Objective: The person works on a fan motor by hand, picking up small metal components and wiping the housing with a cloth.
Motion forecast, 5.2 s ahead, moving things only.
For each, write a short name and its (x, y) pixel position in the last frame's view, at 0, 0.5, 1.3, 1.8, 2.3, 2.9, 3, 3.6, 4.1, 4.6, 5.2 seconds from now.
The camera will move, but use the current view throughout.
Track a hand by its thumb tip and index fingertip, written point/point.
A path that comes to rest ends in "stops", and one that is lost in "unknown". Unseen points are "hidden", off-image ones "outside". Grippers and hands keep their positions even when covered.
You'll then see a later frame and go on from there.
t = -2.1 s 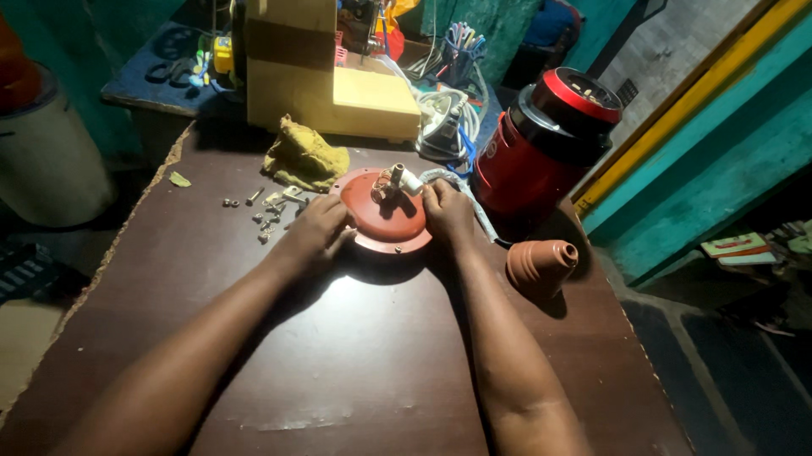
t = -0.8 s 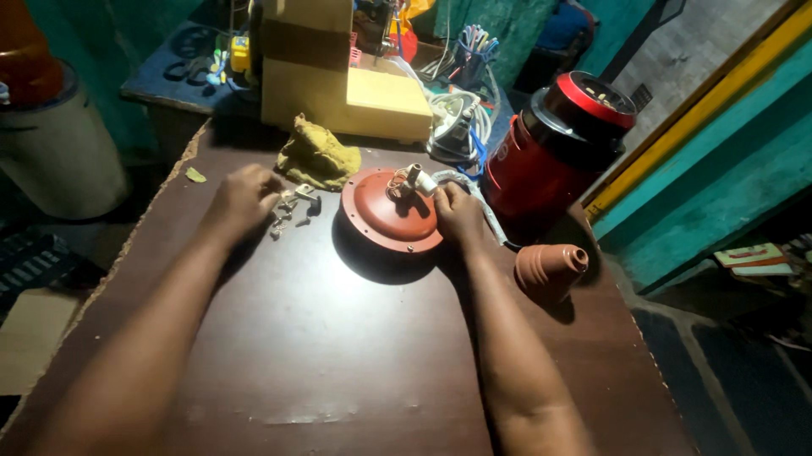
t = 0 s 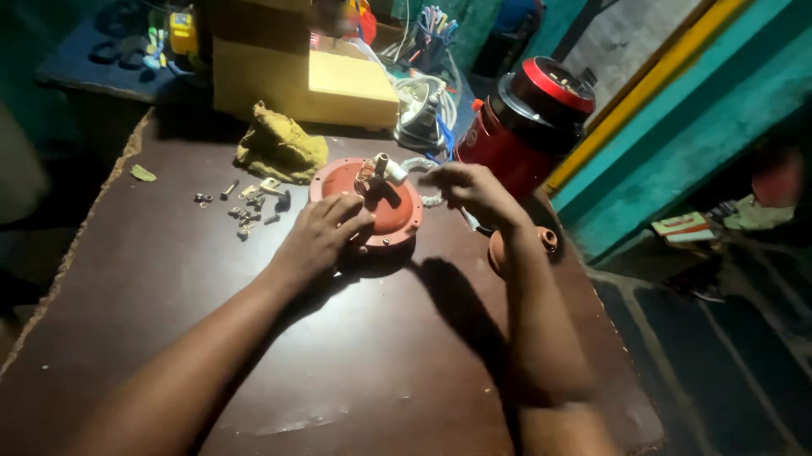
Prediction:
left hand: (356, 272)/(367, 218) (363, 248)/(354, 195) (363, 258)/(353, 196) (360, 256)/(356, 195) (363, 260)/(357, 198) (358, 254)/(353, 194) (358, 253)/(351, 192) (358, 253)/(354, 191) stops
right hand: (446, 193)/(427, 178) (402, 227)/(404, 228) (396, 252)/(404, 249) (403, 247)/(387, 242) (383, 262)/(405, 248) (403, 241)/(397, 238) (406, 242)/(400, 245) (416, 235)/(405, 211) (406, 225)/(397, 223) (403, 225)/(392, 224) (395, 235)/(401, 225)

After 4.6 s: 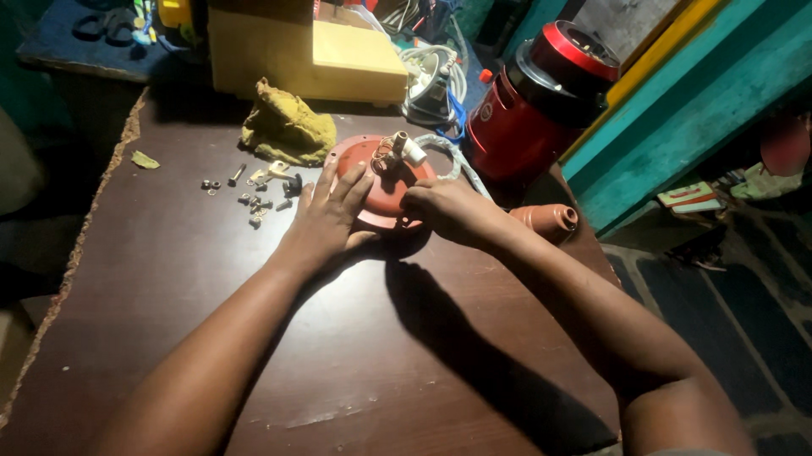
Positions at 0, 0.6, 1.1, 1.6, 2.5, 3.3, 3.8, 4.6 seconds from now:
left hand: (375, 240)/(368, 176) (375, 240)/(369, 178) (370, 239)/(368, 177) (373, 242)/(370, 180) (381, 243)/(365, 164) (394, 241)/(361, 164) (390, 236)/(368, 155) (395, 231)/(365, 156)
right hand: (418, 209)/(406, 208) (407, 219)/(412, 209) (394, 235)/(385, 216) (431, 211)/(432, 198) (404, 241)/(409, 238) (392, 235)/(405, 233) (401, 237)/(409, 231) (423, 213)/(417, 198)

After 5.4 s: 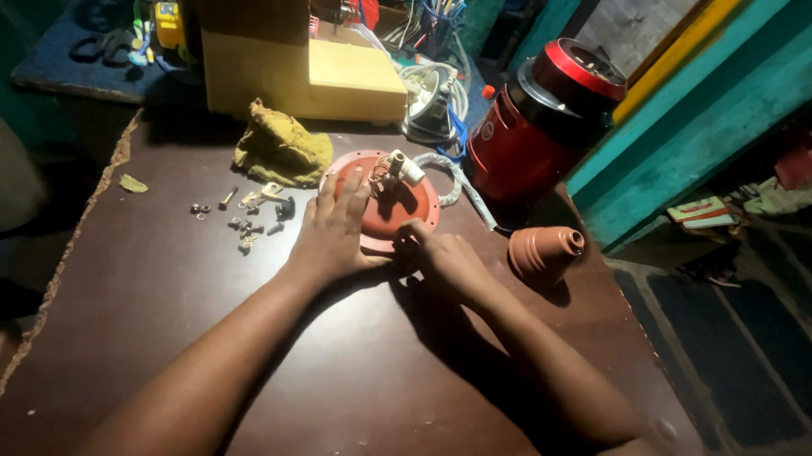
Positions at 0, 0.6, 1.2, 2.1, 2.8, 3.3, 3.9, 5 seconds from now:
small metal wrench: hidden hidden (408, 249) (395, 250) (390, 289) (412, 244) (406, 240) hidden
left hand: (394, 261)/(365, 182) (400, 267)/(362, 182) (400, 266)/(367, 177) (384, 261)/(370, 181) stops
right hand: (410, 251)/(406, 237) (408, 245)/(401, 238) (415, 254)/(423, 251) (413, 267)/(416, 253) (411, 294)/(411, 290) (425, 218)/(416, 219) (420, 252)/(414, 234) (384, 262)/(383, 230)

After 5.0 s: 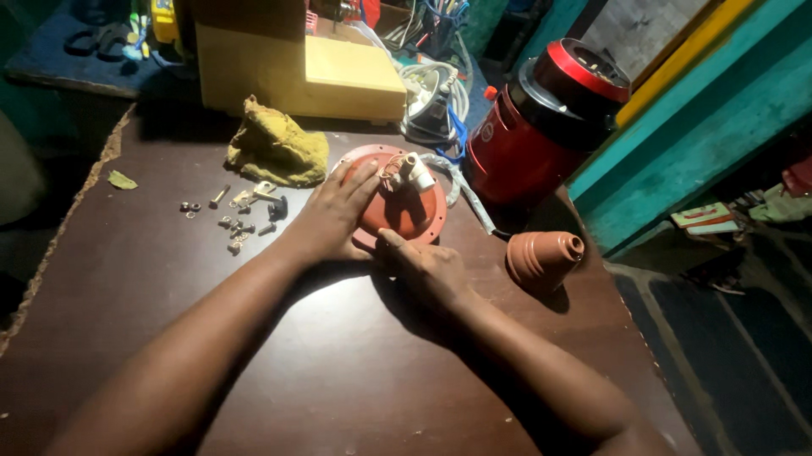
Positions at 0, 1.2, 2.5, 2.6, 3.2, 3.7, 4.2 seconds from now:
right hand: (378, 264)/(378, 231) (405, 252)/(397, 221) (401, 269)/(412, 225) (401, 273)/(410, 236) (395, 274)/(400, 229) (395, 264)/(391, 232) (382, 272)/(383, 237)

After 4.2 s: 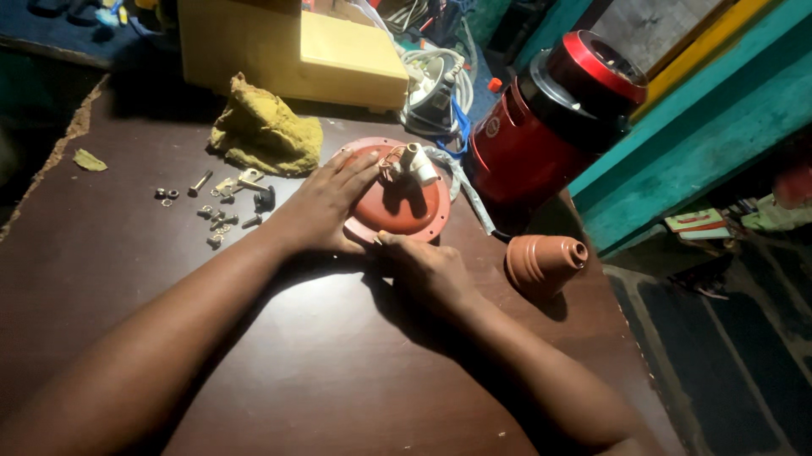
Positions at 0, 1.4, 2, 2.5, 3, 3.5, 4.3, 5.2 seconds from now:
round reddish-brown fan motor: (390, 195) (403, 210) (391, 207) (386, 210) (386, 209) (384, 209) (385, 210) (396, 213)
small metal wrench: (379, 242) (433, 208) (427, 194) (423, 199) (423, 196) (418, 191) (418, 193) (451, 175)
left hand: (367, 250)/(378, 163) (403, 195)/(395, 147) (411, 194)/(422, 151) (401, 202)/(411, 150) (401, 201)/(415, 150) (406, 198)/(412, 148) (408, 195)/(415, 151) (406, 194)/(400, 166)
right hand: (373, 272)/(375, 236) (437, 218)/(437, 203) (427, 215)/(427, 192) (426, 209)/(425, 204) (421, 206)/(423, 201) (417, 203)/(429, 199) (421, 198)/(415, 197) (451, 192)/(453, 160)

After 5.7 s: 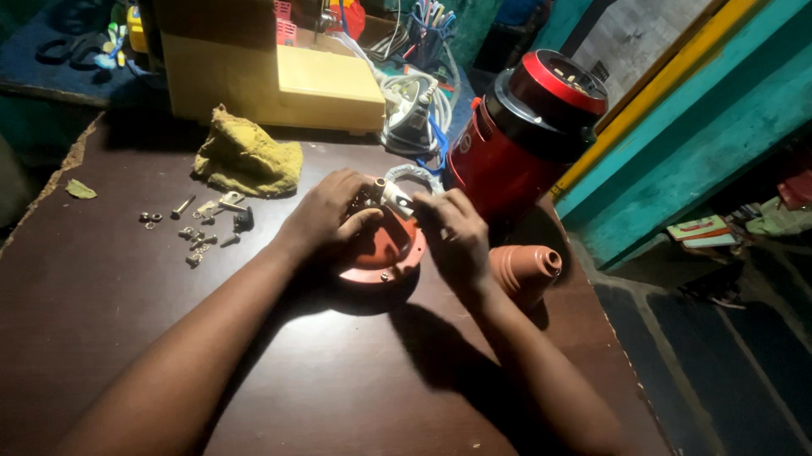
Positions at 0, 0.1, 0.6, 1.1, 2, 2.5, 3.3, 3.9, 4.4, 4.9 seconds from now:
right hand: (417, 210)/(419, 192) (408, 218)/(409, 210) (408, 220)/(414, 219) (407, 227)/(411, 222) (404, 229)/(409, 210) (392, 227)/(396, 221) (399, 221)/(406, 211) (389, 243)/(390, 211) (399, 226)/(392, 213) (432, 224)/(418, 205)

